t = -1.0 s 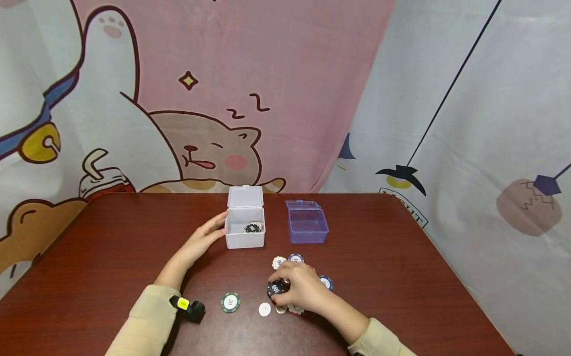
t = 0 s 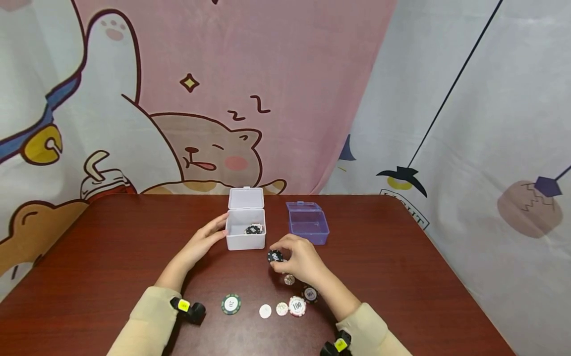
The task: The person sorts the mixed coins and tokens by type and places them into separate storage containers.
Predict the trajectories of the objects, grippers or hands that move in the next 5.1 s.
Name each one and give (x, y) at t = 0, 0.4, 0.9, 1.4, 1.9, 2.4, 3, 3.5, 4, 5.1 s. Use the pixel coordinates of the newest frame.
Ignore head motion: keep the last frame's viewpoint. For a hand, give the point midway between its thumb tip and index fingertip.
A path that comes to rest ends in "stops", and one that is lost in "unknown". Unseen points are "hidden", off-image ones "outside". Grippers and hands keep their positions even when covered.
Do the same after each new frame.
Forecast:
black poker chip: (275, 256) (269, 241) (264, 225) (258, 218) (254, 217) (253, 219) (252, 229) stops
right hand: (277, 257) (271, 242) (265, 226) (261, 218) (257, 218) (256, 219) (256, 219) (253, 235) (240, 265) (232, 307)

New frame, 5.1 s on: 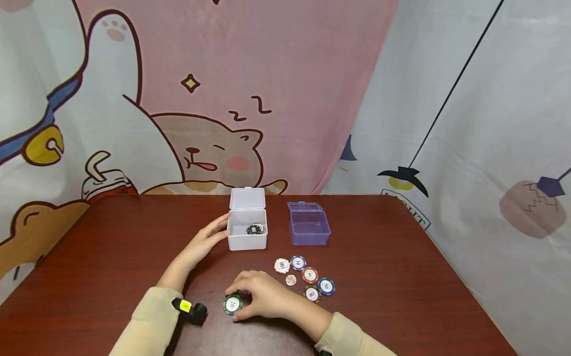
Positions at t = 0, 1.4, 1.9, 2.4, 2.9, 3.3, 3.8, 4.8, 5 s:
green poker chip: (233, 305) (233, 298) (239, 283) (247, 261) (249, 240) (252, 227) (256, 221) (251, 232) (246, 233)
right hand: (234, 308) (237, 303) (242, 286) (250, 263) (252, 242) (255, 228) (258, 222) stops

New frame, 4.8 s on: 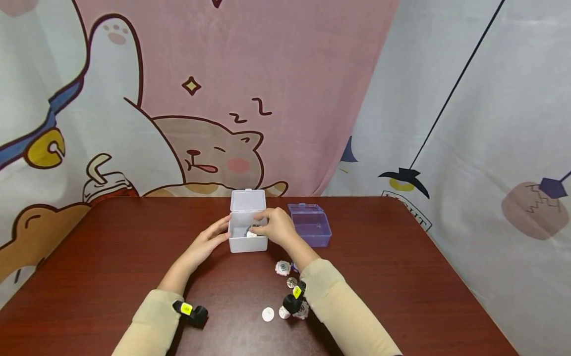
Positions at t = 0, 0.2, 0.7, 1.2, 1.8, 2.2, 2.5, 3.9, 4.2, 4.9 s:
white poker chip: (283, 268) (283, 268) (283, 268) (283, 268) (283, 268) (283, 268) (283, 268) (282, 265) (279, 261) (274, 247)
right hand: (257, 224) (258, 223) (265, 230) (271, 246) (280, 260) (284, 266) (285, 268) (285, 267) (283, 262) (278, 248)

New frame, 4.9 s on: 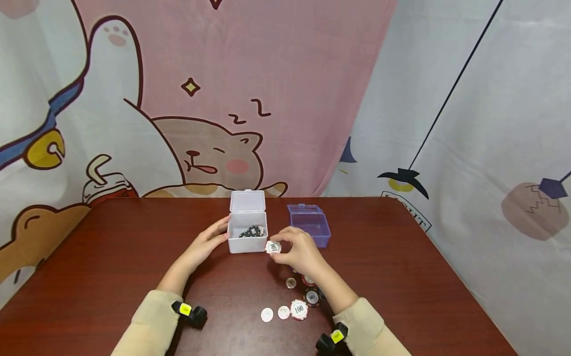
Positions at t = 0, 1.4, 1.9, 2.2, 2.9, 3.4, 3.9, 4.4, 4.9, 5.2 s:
white poker chip: (273, 247) (260, 223) (257, 224) (256, 225) (257, 231) stops
right hand: (277, 249) (263, 223) (260, 224) (260, 224) (259, 224) (265, 226) (276, 241) (287, 253) (296, 262) (299, 264)

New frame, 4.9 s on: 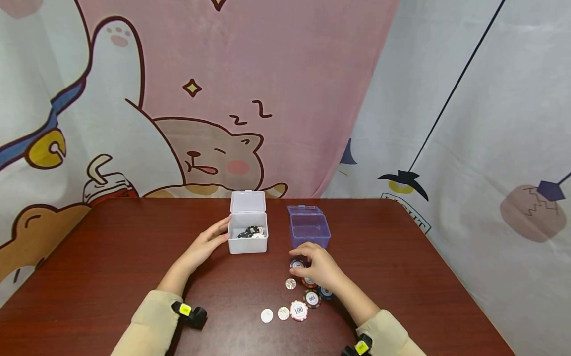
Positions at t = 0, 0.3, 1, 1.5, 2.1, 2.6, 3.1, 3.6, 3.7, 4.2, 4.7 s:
purple poker chip: (298, 266) (298, 266) (297, 266) (295, 261) (281, 248) (269, 234) (261, 224) (257, 222) (258, 222) (255, 226) hidden
right hand: (296, 263) (299, 265) (300, 267) (297, 262) (284, 249) (272, 235) (264, 225) (260, 222) stops

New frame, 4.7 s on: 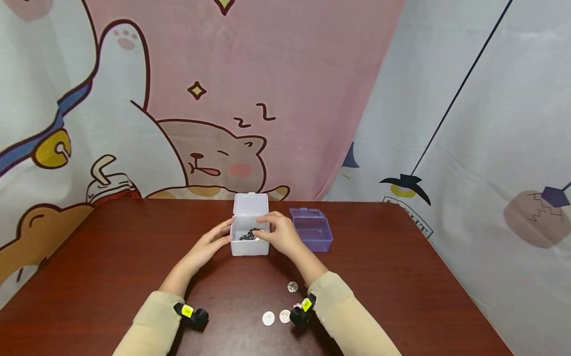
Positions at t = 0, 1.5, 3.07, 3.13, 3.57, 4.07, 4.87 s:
right hand: (261, 228) (299, 264) (315, 283) (315, 283) (315, 285) (315, 284) (309, 286)

